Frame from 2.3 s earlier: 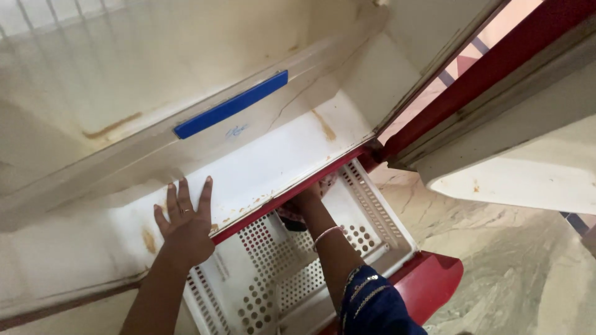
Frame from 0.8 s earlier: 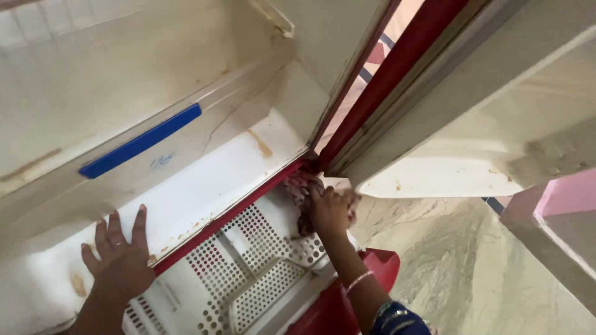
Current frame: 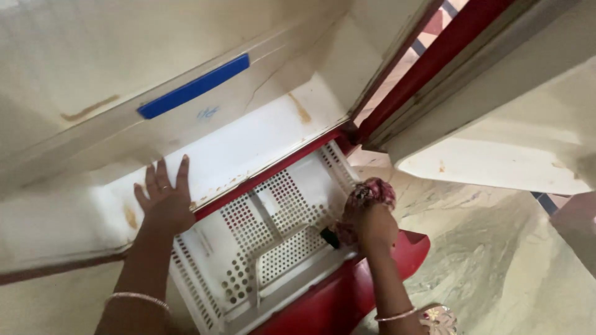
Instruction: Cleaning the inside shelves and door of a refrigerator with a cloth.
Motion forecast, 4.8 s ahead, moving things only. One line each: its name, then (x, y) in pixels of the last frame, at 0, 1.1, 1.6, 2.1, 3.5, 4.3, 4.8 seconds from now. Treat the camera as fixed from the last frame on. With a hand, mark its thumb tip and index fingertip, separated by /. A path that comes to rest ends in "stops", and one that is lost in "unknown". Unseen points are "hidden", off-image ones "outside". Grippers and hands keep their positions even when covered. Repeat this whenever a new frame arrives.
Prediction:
pink patterned cloth: (363, 207) (218, 268) (220, 264) (228, 244) (368, 222) (318, 280) (262, 325)
left hand: (191, 211)/(184, 158) (191, 216)/(183, 156) (196, 217)/(188, 156) (198, 215)/(193, 155) outside/(171, 270) (87, 232)/(137, 211) (147, 195)/(182, 183)
right hand: (354, 198)/(363, 203) (214, 280)/(208, 245) (224, 276)/(215, 250) (230, 265)/(232, 237) (413, 220)/(385, 219) (321, 285)/(326, 276) (258, 329)/(265, 304)

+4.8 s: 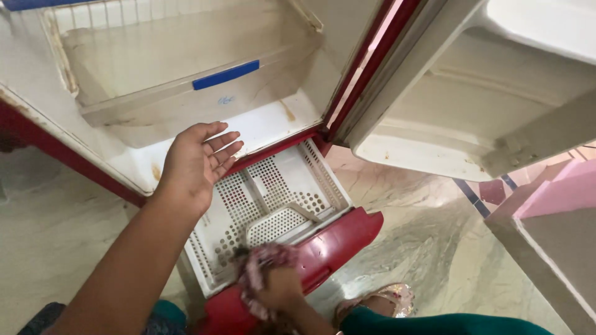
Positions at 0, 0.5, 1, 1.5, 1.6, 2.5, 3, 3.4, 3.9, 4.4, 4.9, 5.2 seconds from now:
pink patterned cloth: (261, 276) (353, 252) (262, 267) (294, 240) (285, 241) (310, 237) (306, 224) (292, 219) (275, 236) (275, 234) (270, 240) (280, 254)
left hand: (213, 129)/(227, 129) (188, 122)/(205, 119) (209, 126)/(223, 126) (219, 143)/(229, 139) (215, 142)/(225, 138) (200, 142)/(210, 139) (197, 138)/(207, 135) (173, 136)/(186, 133) (166, 135)/(180, 132) (161, 129)/(175, 126) (158, 126)/(171, 123) (151, 126)/(164, 124)
right hand: (258, 278)/(262, 262) (349, 243)/(353, 242) (258, 268)/(270, 260) (265, 247)/(275, 229) (269, 257)/(273, 243) (271, 247)/(280, 234) (281, 217)/(292, 210) (280, 222)/(289, 215) (254, 244)/(256, 231) (247, 244)/(250, 223) (245, 262)/(252, 241) (280, 257)/(276, 251)

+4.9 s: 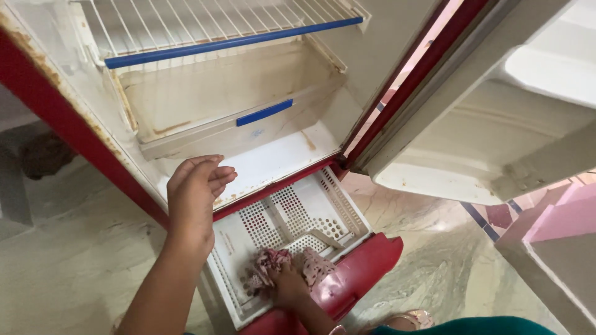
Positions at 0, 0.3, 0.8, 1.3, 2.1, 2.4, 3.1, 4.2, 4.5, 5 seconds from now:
pink patterned cloth: (289, 267) (298, 281) (322, 281) (357, 251) (317, 293) (390, 287) (307, 293) (301, 253) (267, 283) (321, 248)
left hand: (212, 162)/(221, 159) (206, 163)/(216, 160) (203, 159)/(214, 155) (214, 156)/(222, 154) (241, 153)/(234, 158) (232, 149)/(226, 154) (216, 155)/(196, 150) (207, 141)/(172, 137) (213, 145)/(194, 134) (221, 148)/(225, 144)
right hand: (264, 289)/(270, 267) (297, 284)/(293, 278) (310, 294)/(312, 275) (364, 248)/(374, 240) (325, 280)/(318, 277) (393, 257)/(381, 255) (316, 271)/(311, 276) (291, 278)/(294, 257) (272, 298)/(265, 280) (305, 270)/(313, 241)

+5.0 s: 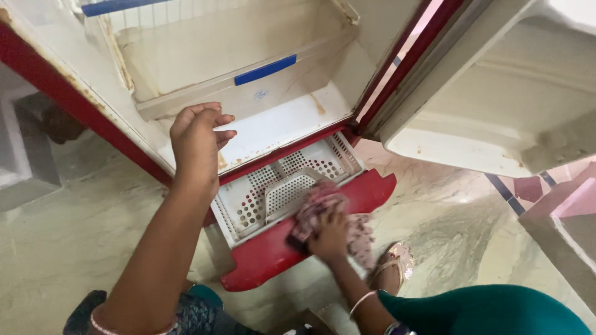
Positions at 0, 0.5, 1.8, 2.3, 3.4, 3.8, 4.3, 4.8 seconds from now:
pink patterned cloth: (328, 219) (354, 187) (283, 147) (292, 193) (409, 229) (305, 224) (367, 183) (299, 222)
left hand: (214, 112)/(220, 108) (285, 137)/(272, 117) (261, 92)/(265, 81) (263, 129)/(277, 129) (250, 178)/(246, 178) (258, 178)/(257, 174) (264, 175)/(262, 172) (261, 170)/(259, 167)
right hand: (311, 240)/(320, 212) (362, 172)/(335, 179) (353, 153)/(369, 101) (343, 164)/(338, 152) (415, 169)/(411, 177) (271, 273)/(278, 251) (359, 194)/(375, 188) (318, 244)/(315, 228)

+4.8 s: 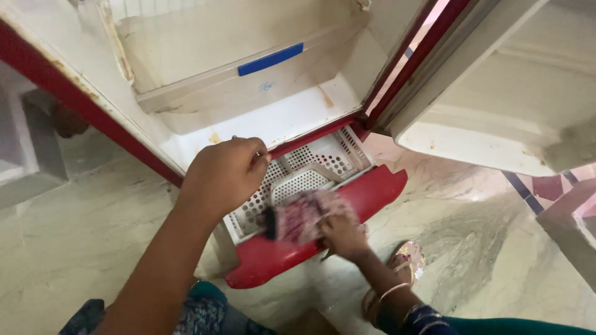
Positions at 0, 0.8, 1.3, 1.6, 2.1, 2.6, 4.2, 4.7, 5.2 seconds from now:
pink patterned cloth: (305, 216) (336, 186) (300, 238) (389, 180) (336, 209) (335, 256) (239, 147) (234, 172) (268, 194)
white perforated drawer with red front: (307, 197) (307, 197) (307, 197) (313, 194) (302, 200) (307, 217) hidden (284, 196) (272, 164)
left hand: (265, 159)/(263, 156) (244, 162)/(242, 155) (252, 248)/(230, 207) (277, 244)/(237, 227) (270, 262)/(233, 237) (275, 276)/(261, 241) (244, 159)/(232, 135) (251, 157)/(224, 128) (289, 176)/(265, 170)
right hand: (325, 239)/(322, 222) (351, 203)/(358, 189) (279, 274)/(280, 263) (384, 180)/(395, 178) (307, 230)/(299, 210) (342, 229)/(341, 226) unknown

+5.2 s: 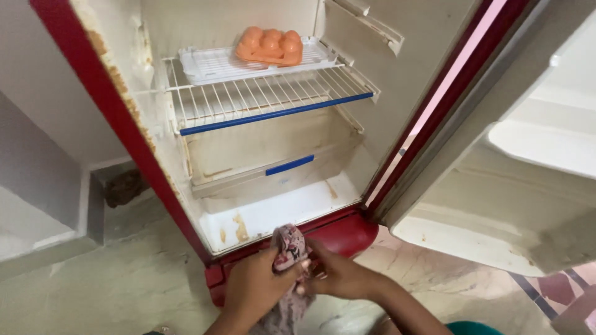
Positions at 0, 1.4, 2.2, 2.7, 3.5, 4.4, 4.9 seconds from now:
pink patterned cloth: (289, 274) (355, 194) (272, 231) (318, 218) (305, 217) (330, 244) (246, 297)
left hand: (306, 264)/(288, 255) (232, 209)/(229, 209) (152, 169)/(168, 160) (140, 187)/(143, 173) (129, 202)/(142, 189) (130, 187)/(146, 176) (136, 178)/(158, 164)
right hand: (301, 291)/(297, 242) (368, 199)/(368, 169) (248, 242)/(255, 224) (304, 222)/(310, 204) (302, 214)/(298, 201) (335, 252)/(329, 234) (246, 318)/(246, 300)

